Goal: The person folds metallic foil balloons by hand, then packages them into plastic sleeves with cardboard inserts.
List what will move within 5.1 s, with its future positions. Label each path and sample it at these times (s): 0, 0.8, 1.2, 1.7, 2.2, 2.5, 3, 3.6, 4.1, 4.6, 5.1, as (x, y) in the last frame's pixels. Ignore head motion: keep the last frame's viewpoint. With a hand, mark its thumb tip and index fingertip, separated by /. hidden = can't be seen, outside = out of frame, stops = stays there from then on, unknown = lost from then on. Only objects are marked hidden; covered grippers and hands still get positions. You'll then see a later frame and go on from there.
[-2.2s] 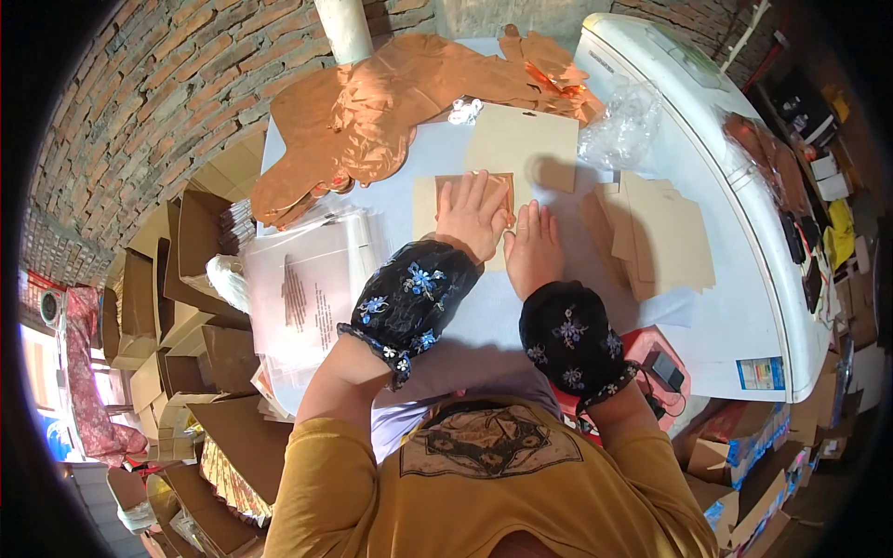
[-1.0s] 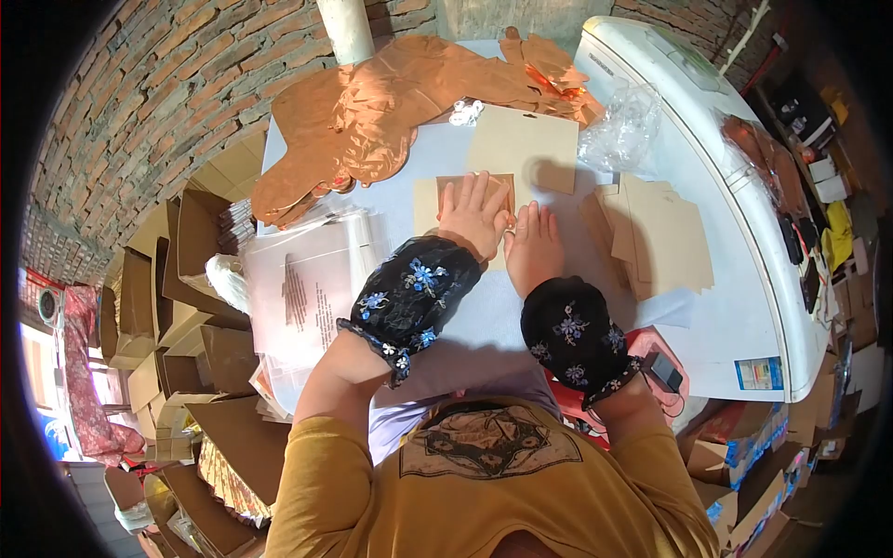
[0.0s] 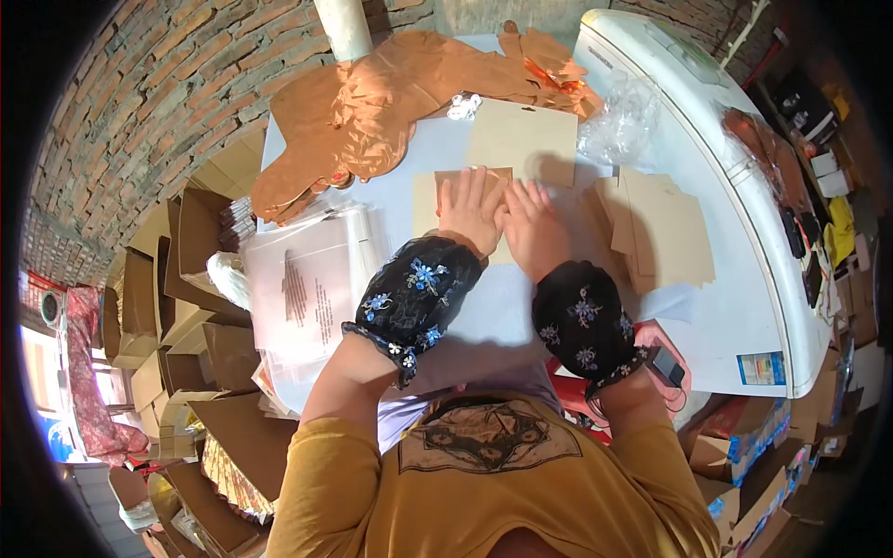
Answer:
folded copper foil balloon: (476, 194) (478, 196) (472, 197) (481, 196) (491, 207) (490, 207) (487, 206) (480, 209) stops
beige cardboard sheet: (476, 218) (476, 218) (476, 218) (497, 221) (611, 213) (648, 212) (654, 226) stops
left hand: (501, 210)/(501, 180) (461, 205)/(451, 175) (462, 205)/(452, 174) (461, 205)/(452, 174) (462, 204)/(456, 173) (468, 209)/(466, 182) (476, 216)/(469, 180) (444, 201)/(448, 170) (469, 261)/(463, 215) (477, 255)/(465, 219) (477, 254)/(468, 217)
right hand: (507, 217)/(512, 190) (502, 223)/(509, 197) (471, 198)/(486, 167) (528, 218)/(541, 203) (672, 231)/(669, 230) (694, 234)/(696, 232) (527, 232)/(527, 213) (507, 230)/(502, 217) (507, 238)/(505, 221) (500, 257)/(504, 230) (513, 246)/(506, 221)

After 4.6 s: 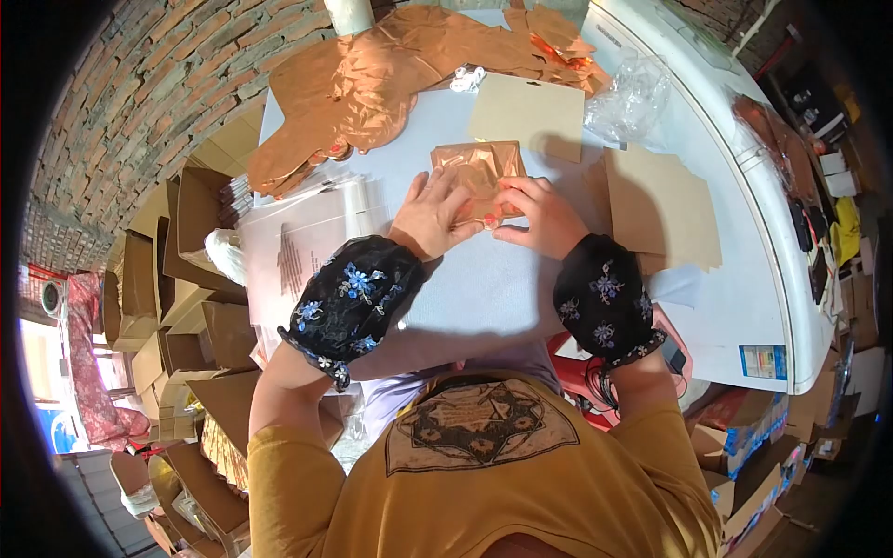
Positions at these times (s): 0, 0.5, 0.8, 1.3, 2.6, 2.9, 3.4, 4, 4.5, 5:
left hand: (477, 228)/(465, 191) (477, 227)/(468, 189) (477, 226)/(469, 183) (479, 220)/(471, 182) (482, 188)/(478, 153) (478, 186)/(475, 153) (475, 181)/(477, 157) (474, 185)/(477, 158) (481, 190)/(480, 153) (462, 160)/(454, 157)
right hand: (501, 230)/(506, 202) (515, 220)/(507, 193) (510, 217)/(505, 191) (508, 215)/(504, 195) (485, 171)/(485, 146) (509, 165)/(503, 139) (495, 202)/(505, 199) (494, 192)/(506, 190) (481, 225)/(483, 210) (482, 230)/(485, 207)

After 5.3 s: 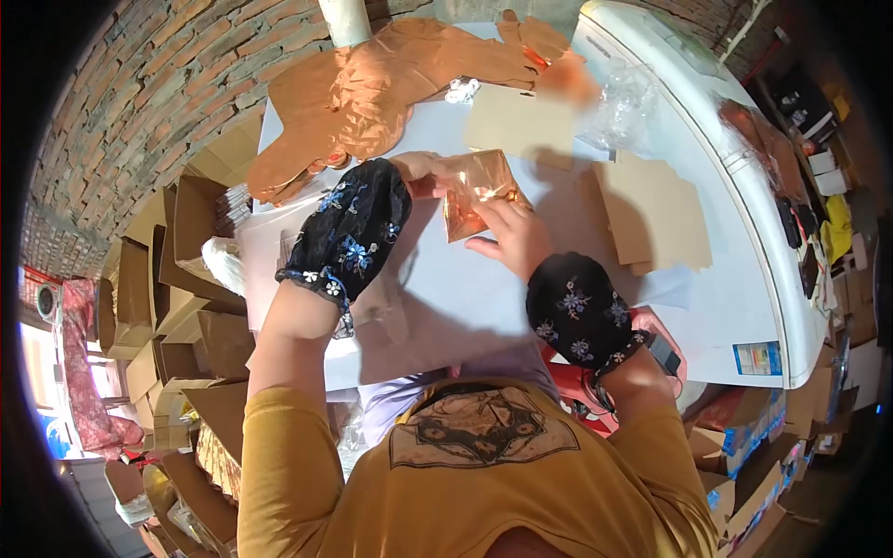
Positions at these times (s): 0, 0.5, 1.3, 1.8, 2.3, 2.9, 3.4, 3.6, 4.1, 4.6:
folded copper foil balloon: (481, 194) (532, 173) (619, 230) (491, 226) (507, 217) (522, 210) (486, 240) (483, 237) stops
beige cardboard sheet: (520, 123) (520, 123) (500, 182) (455, 235) (471, 231) stops
left hand: (457, 170)/(455, 166) (458, 115)/(460, 140) (500, 243)/(508, 214) (461, 301)/(461, 277) (481, 112)/(475, 105) (451, 222)/(451, 223) (443, 233)/(440, 205) (503, 282)/(488, 224) (502, 283)/(493, 230) (503, 282)/(497, 228)
right hand: (472, 240)/(481, 209) (549, 204)/(551, 194) (640, 262)/(639, 256) (517, 236)/(513, 236) (532, 234)/(529, 233) (548, 232)/(545, 232) (508, 256)/(508, 257) (507, 258)/(506, 256) (539, 224)/(544, 214) (499, 213)/(497, 199)

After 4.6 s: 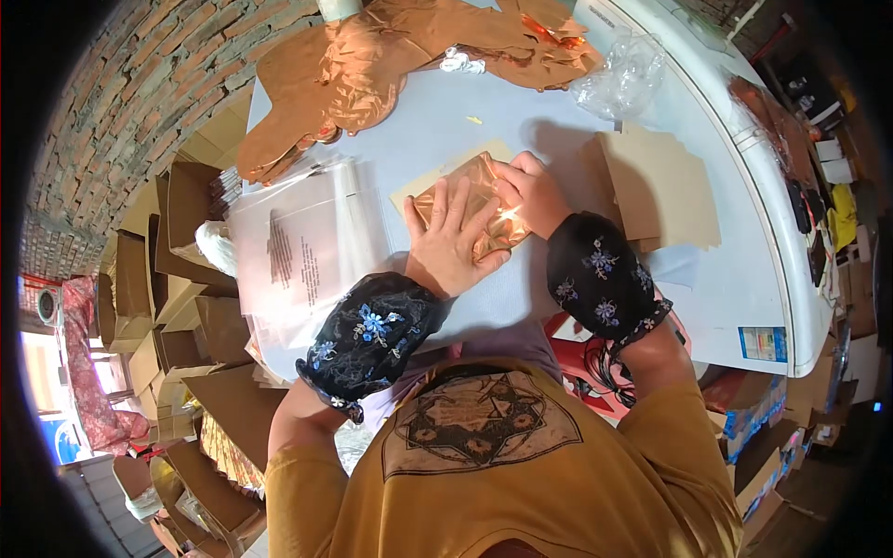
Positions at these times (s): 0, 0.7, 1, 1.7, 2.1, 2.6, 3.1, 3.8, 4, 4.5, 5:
left hand: (503, 258)/(496, 200) (505, 259)/(501, 202) (504, 258)/(502, 204) (501, 257)/(506, 210) (502, 257)/(505, 204) (495, 226)/(493, 203) (514, 229)/(503, 189) (521, 236)/(502, 190) (521, 238)/(505, 188) (519, 234)/(504, 184) (523, 231)/(505, 178)
right hand: (498, 184)/(496, 169) (490, 159)/(492, 151) (490, 162)/(490, 154) (524, 165)/(523, 154) (517, 193)/(520, 194) (520, 189)/(524, 190) (519, 194)/(520, 185) (499, 194)/(487, 161) (532, 154)/(517, 134) (553, 181)/(551, 187) (544, 214)/(531, 210)

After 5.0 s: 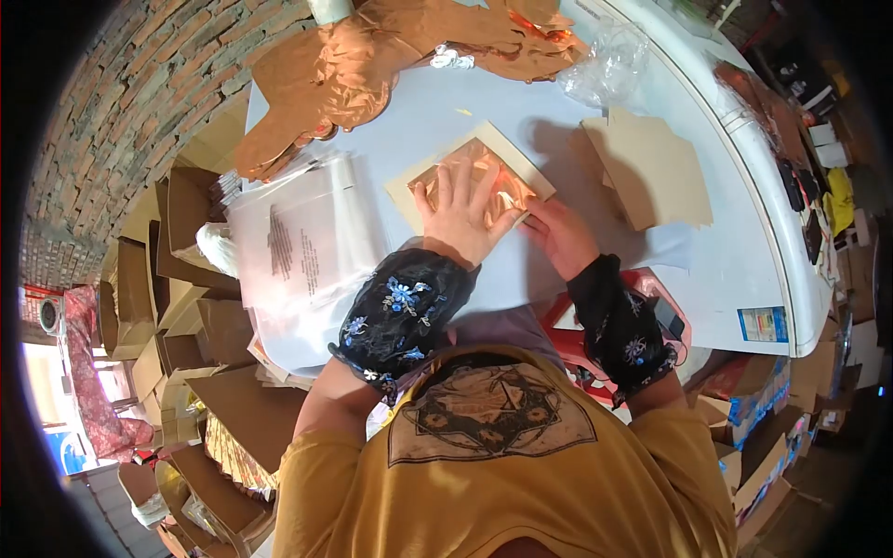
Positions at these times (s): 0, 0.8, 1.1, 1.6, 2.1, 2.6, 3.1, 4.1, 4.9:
folded copper foil balloon: (473, 191) (475, 191) (476, 192) (473, 189) (530, 186) (589, 233) (552, 290) (526, 286) (523, 268)
beige cardboard sheet: (470, 187) (473, 188) (474, 190) (473, 190) (525, 188) (582, 235) (545, 289) (520, 287) (521, 270)
clear plastic sleeve with printed text: (294, 240) (294, 240) (294, 240) (294, 240) (364, 255) (433, 221) (440, 200) (430, 219) (421, 215)
left hand: (514, 215)/(495, 164) (502, 204)/(491, 163) (497, 205)/(489, 165) (374, 185)/(341, 160) (404, 237)/(402, 215) (477, 209)/(476, 201) (470, 188)/(467, 186) (454, 260)/(452, 226) (433, 258)/(433, 233)
right hand: (534, 197)/(522, 195) (516, 199)/(505, 198) (507, 204)/(500, 200) (506, 208)/(502, 203) (571, 212)/(568, 211) (629, 262)/(622, 251) (598, 299)/(590, 297) (567, 295)/(557, 288) (564, 280)/(555, 275)

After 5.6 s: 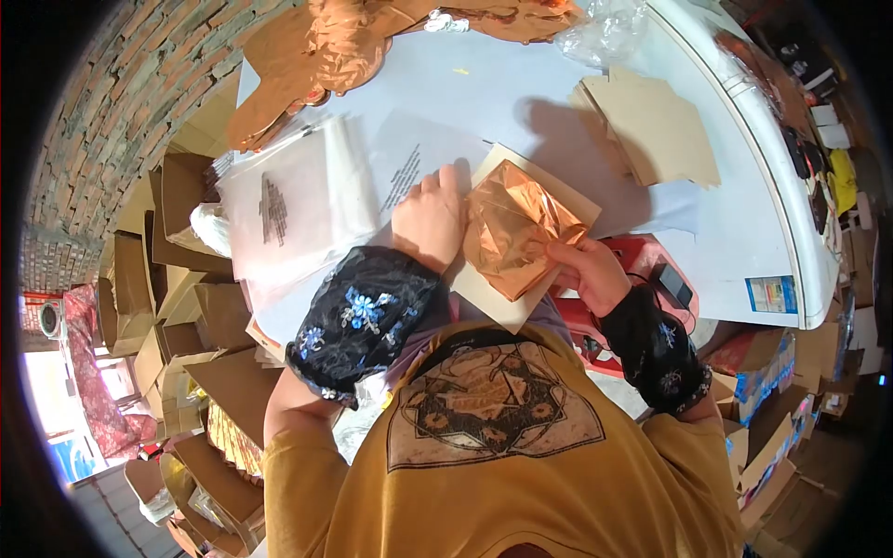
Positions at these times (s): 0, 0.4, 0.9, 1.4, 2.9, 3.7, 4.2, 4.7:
folded copper foil balloon: (519, 229) (516, 229) (513, 223) (511, 215) (482, 208) (478, 162) (496, 158) (488, 159)
beige cardboard sheet: (513, 236) (507, 233) (505, 225) (504, 217) (477, 212) (471, 166) (493, 164) (485, 167)
clear plastic sleeve with printed text: (413, 179) (411, 176) (409, 166) (413, 151) (397, 160) (407, 132) (437, 109) (434, 119)
left hand: (454, 206)/(444, 182) (467, 155)/(466, 149) (479, 143)/(463, 135) (473, 129)/(461, 118) (466, 140)/(460, 117) (443, 178)/(407, 139) (433, 165)/(374, 143) (404, 195)/(362, 163)
right hand: (551, 244)/(543, 238) (553, 239)/(544, 236) (550, 230)/(542, 228) (543, 222)/(540, 224) (505, 205)/(499, 203) (508, 172)/(506, 172) (537, 180)/(532, 177) (527, 179)/(523, 176)

